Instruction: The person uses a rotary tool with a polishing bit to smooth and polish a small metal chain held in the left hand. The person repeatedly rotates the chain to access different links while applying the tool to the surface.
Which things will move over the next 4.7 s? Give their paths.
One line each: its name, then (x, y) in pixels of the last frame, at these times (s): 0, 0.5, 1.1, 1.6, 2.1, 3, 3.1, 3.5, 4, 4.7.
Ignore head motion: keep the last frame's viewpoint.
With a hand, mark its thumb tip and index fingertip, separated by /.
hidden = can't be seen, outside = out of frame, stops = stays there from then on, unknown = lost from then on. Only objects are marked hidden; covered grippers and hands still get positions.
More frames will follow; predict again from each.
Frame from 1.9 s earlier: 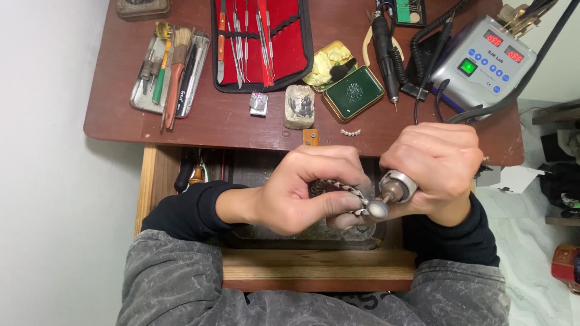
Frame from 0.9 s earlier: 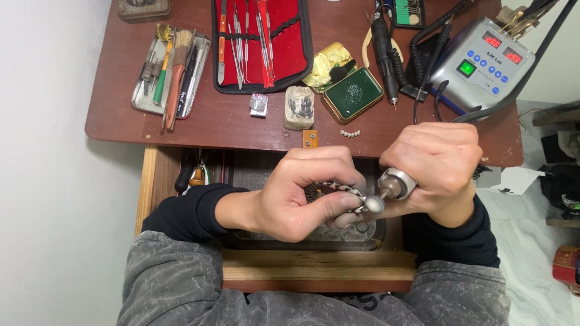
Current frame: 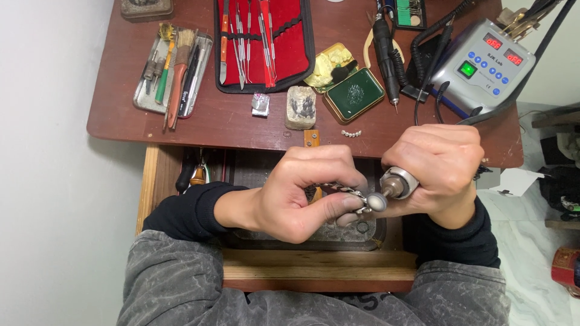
silver rotary handpiece with polishing bit: (399, 183) (398, 183) (401, 183) (403, 194) stops
left hand: (360, 199)/(364, 194) (360, 198)/(362, 192) (355, 198)/(360, 193) (356, 203)/(370, 198) stops
right hand: (360, 205)/(393, 168) (369, 203)/(391, 168) (370, 199)/(393, 164) (371, 221)/(395, 175) (370, 218)/(392, 172) (371, 218)/(394, 172) (370, 216)/(393, 172) (369, 216)/(393, 170) (369, 221)/(397, 174) (358, 217)/(395, 176)

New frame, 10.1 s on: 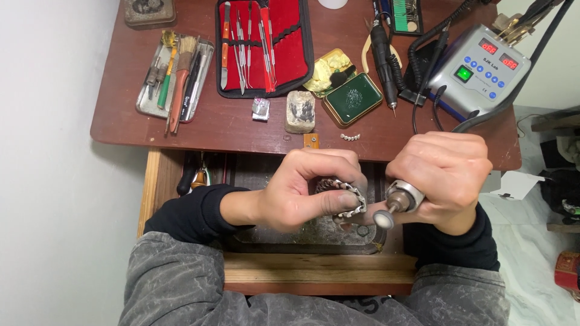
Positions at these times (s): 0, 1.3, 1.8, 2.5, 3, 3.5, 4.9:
silver metal link chain: (350, 189) (348, 193) (348, 194) (350, 181) (369, 176) (367, 173) (349, 155)
silver rotary handpiece with polishing bit: (404, 196) (398, 191) (397, 191) (417, 203) (426, 212) (418, 209) (403, 195)
left hand: (356, 199)/(363, 197) (357, 204)/(363, 199) (357, 206)/(363, 201) (357, 186)/(360, 174) (349, 162)/(367, 161) (356, 166)/(364, 160) (355, 153)/(358, 137)
right hand: (370, 219)/(398, 178) (364, 215)/(390, 174) (359, 219)/(393, 175) (348, 212)/(385, 171) (375, 201)/(382, 165) (370, 178)/(378, 161) (358, 170)/(369, 149)

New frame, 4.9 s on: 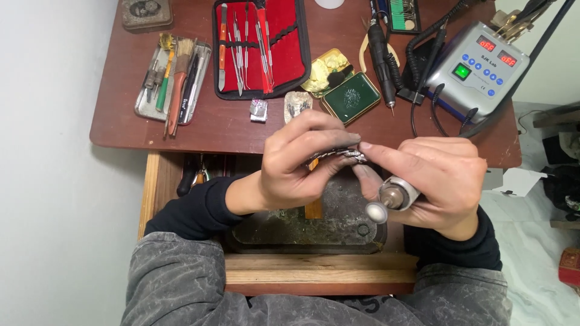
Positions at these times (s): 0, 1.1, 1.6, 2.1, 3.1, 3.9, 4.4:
silver metal link chain: (344, 154) (291, 91) (310, 105) (344, 165) (342, 190) stops
silver rotary handpiece with polishing bit: (399, 193) (358, 117) (364, 115) (412, 172) (389, 188) stops
left hand: (351, 152)/(353, 136) (288, 90)/(287, 74) (310, 107)/(316, 94) (349, 170)/(357, 164) (352, 201)/(362, 199) stops
right hand: (354, 169)/(365, 147) (360, 125)/(341, 107) (353, 123)/(343, 103) (338, 198)/(403, 158) (364, 217)/(385, 171) (360, 222)/(385, 172) (354, 225)/(385, 168)

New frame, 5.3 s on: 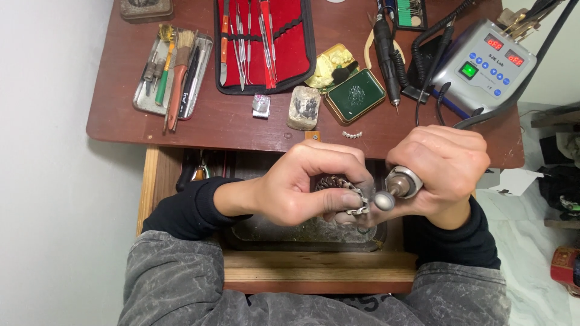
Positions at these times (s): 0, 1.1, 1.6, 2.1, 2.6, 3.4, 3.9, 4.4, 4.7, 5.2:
silver rotary handpiece with polishing bit: (403, 182) (397, 188) (401, 189) (397, 193) (406, 189) (402, 189) stops
right hand: (362, 218)/(396, 167) (362, 228)/(391, 170) (364, 232)/(392, 171) (363, 228)/(392, 174) (374, 213)/(397, 169) (375, 211)/(395, 169) (372, 213)/(393, 171) (373, 216)/(396, 173) (362, 224)/(394, 173) (358, 223)/(395, 173)

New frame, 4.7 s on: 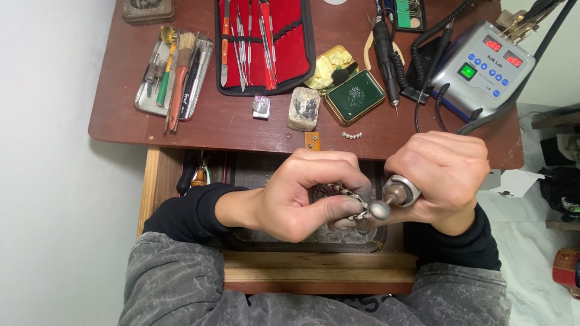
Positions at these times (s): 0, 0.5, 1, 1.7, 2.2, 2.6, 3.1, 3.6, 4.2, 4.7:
silver rotary handpiece with polishing bit: (401, 191) (398, 189) (404, 190) (399, 193) (414, 180) (410, 181) (396, 180) stops
left hand: (361, 201)/(368, 198) (362, 200)/(369, 197) (362, 206)/(375, 206) (362, 210)/(375, 207) (362, 199)/(370, 195) (358, 183)/(359, 178) (351, 187)/(357, 187) (340, 190)/(356, 193) (343, 193)/(356, 196) (343, 192)/(352, 194)
right hand: (362, 222)/(394, 172) (358, 222)/(395, 173) (353, 234)/(398, 176) (369, 223)/(396, 177) (363, 222)/(403, 167) (348, 212)/(396, 166) (353, 214)/(392, 170) (357, 210)/(393, 171) (354, 220)/(392, 172) (354, 217)/(393, 173)

